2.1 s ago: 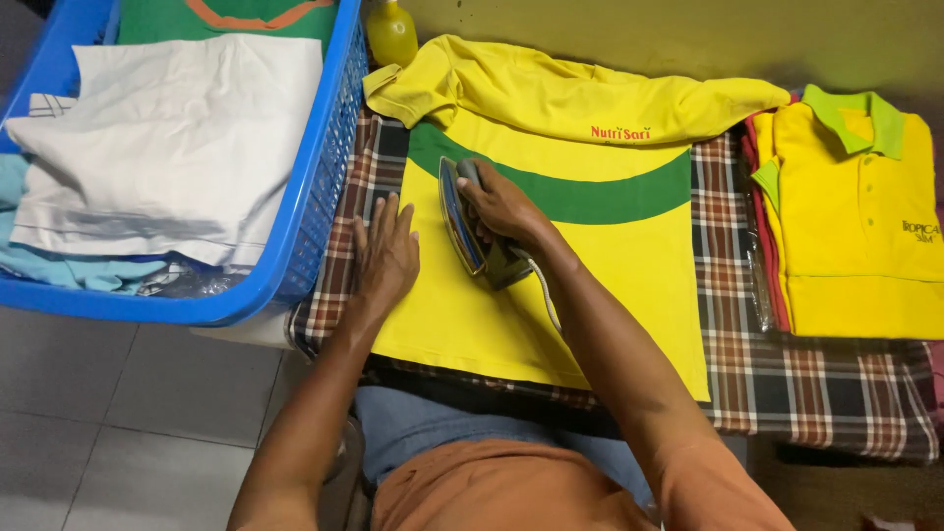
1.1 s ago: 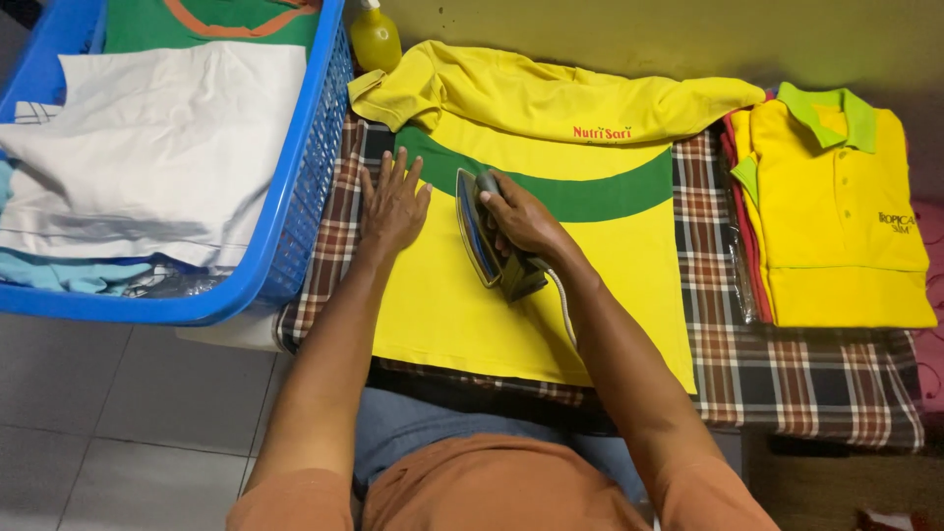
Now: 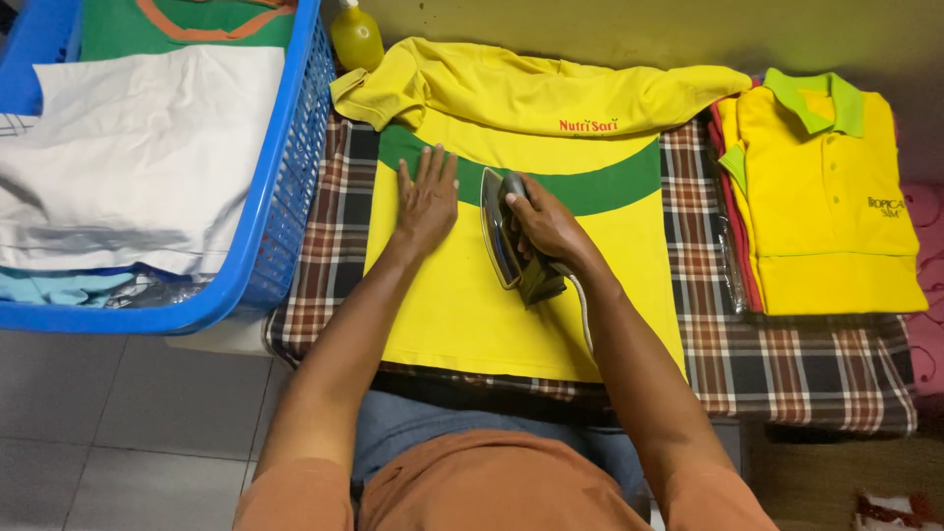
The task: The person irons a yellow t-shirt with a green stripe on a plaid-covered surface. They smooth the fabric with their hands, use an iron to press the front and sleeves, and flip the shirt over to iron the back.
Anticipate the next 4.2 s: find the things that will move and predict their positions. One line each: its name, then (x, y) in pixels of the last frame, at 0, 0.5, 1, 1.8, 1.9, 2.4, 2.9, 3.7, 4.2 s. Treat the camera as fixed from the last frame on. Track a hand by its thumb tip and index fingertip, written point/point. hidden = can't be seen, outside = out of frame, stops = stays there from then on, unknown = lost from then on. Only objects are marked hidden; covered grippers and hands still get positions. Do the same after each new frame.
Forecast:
clothes iron: (518, 236) (547, 237) (571, 235) (605, 240) (608, 240) (626, 237) (637, 235) (652, 227) (659, 220)
left hand: (452, 184)/(453, 158) (487, 188)/(471, 161) stops
right hand: (512, 197)/(515, 178) (543, 198)/(546, 179) (570, 196)/(574, 179) (611, 202)/(611, 184) (616, 204)/(615, 186) (634, 199)/(634, 181) (646, 194)/(648, 178) (664, 186)/(668, 175) (672, 176)/(675, 164)

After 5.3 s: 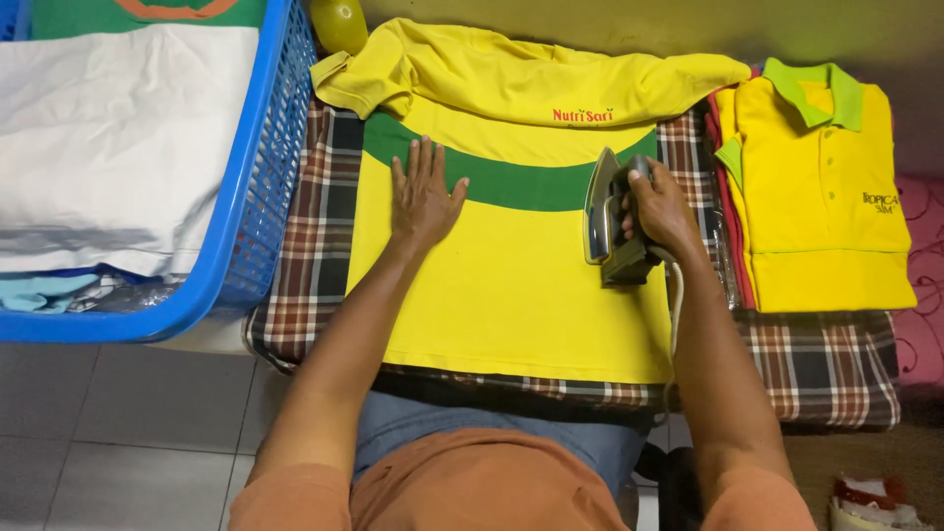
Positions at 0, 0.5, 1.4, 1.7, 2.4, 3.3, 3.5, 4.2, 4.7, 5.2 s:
clothes iron: (621, 218) (567, 208) (483, 187) (468, 182) (443, 177) (432, 168) (454, 176) (602, 202) (682, 234) (703, 250)
left hand: (465, 182)/(442, 149) (391, 164)/(371, 137) (382, 163)/(368, 138) (378, 164)/(363, 139) (365, 160)/(360, 162) (363, 157)/(359, 159) (366, 158)/(361, 159) (436, 205)/(427, 177) (382, 282)/(359, 246) (369, 301)/(349, 266)
right hand: (638, 176)/(643, 166) (571, 166)/(570, 152) (472, 144)/(471, 131) (454, 141)/(453, 128) (422, 137)/(420, 122) (408, 131)/(406, 118) (435, 140)/(435, 126) (609, 159)/(606, 146) (701, 190)/(703, 178) (732, 209)/(732, 195)

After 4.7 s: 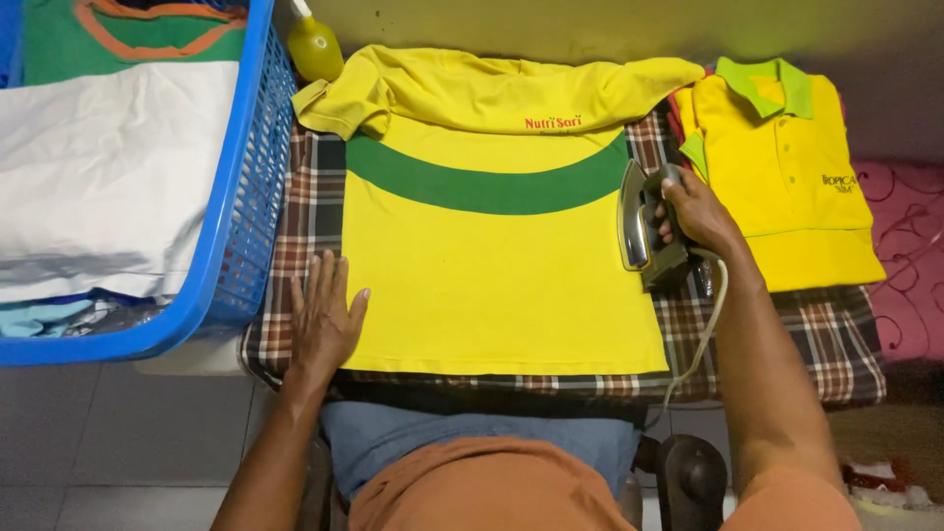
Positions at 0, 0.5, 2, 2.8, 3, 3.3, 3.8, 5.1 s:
clothes iron: (655, 226) (674, 239) (677, 246) stops
yellow t-shirt with green stripe: (490, 208) (490, 208) (488, 214) (489, 210) (492, 235) (488, 256) (482, 256) (493, 255)
left hand: (368, 291)/(343, 258) (355, 310)/(334, 278) (357, 315)/(332, 308) (323, 295)/(329, 301) (315, 339)/(321, 342) (314, 400)/(321, 402) (355, 332)/(347, 321) (386, 84)/(393, 77)
right hand: (667, 182)/(669, 171) (696, 197)/(697, 184) (617, 349)/(643, 327) (678, 316)/(674, 324) (707, 356)/(705, 364) (677, 413)/(672, 426) (622, 360)/(631, 349) (587, 87)/(591, 96)

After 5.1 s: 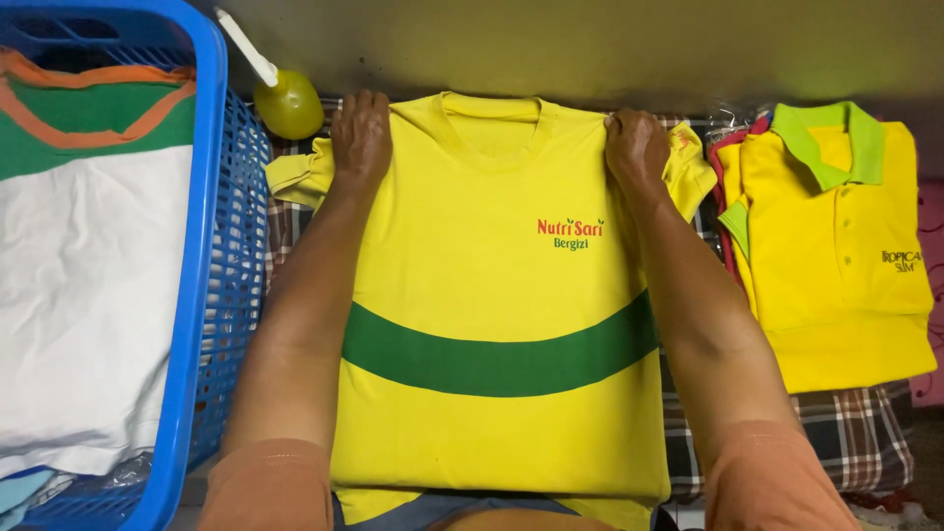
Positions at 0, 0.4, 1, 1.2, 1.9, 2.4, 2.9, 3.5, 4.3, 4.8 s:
clothes iron: (705, 323) (705, 323) (705, 323) (683, 315) (590, 356) (500, 327) (464, 309) (422, 300) (384, 296) (378, 309)
yellow t-shirt with green stripe: (497, 307) (477, 308) (477, 308) (477, 308) (477, 308) (491, 318) stops
left hand: (370, 115)/(378, 106) (416, 167)/(417, 150) (380, 294)/(368, 258) (353, 310)/(332, 279) (336, 242)/(310, 237) (307, 242)/(305, 252) (309, 243)/(303, 259) (310, 261)/(305, 274) (307, 268)/(303, 277) (307, 268)/(303, 277)
right hand: (612, 116)/(615, 124) (590, 150)/(587, 140) (697, 342)/(724, 317) (690, 322)/(723, 296) (594, 365)/(611, 318) (493, 325)/(493, 280) (453, 307)/(450, 265) (407, 291)/(404, 249) (360, 288)/(363, 247) (352, 303)/(350, 265)

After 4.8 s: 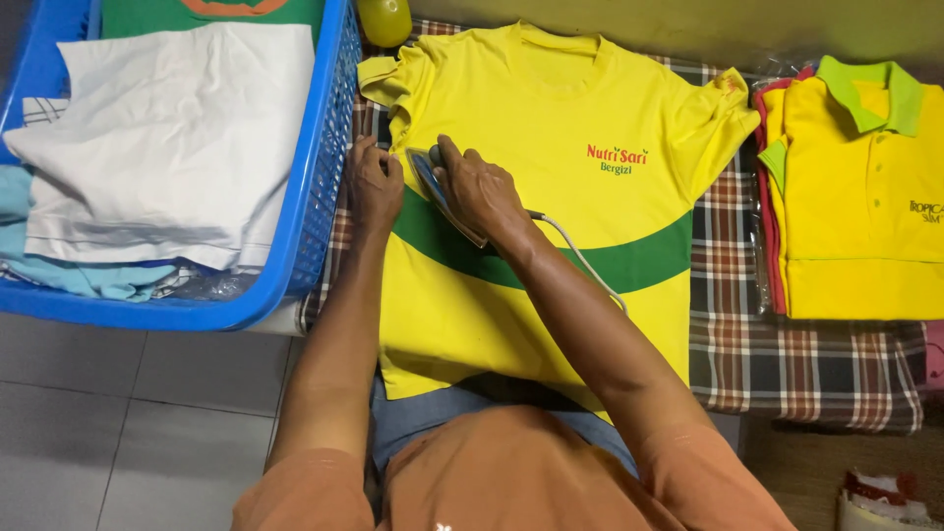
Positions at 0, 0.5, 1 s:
right hand: (439, 170)/(440, 141) (435, 177)/(434, 152) (434, 182)/(430, 162)

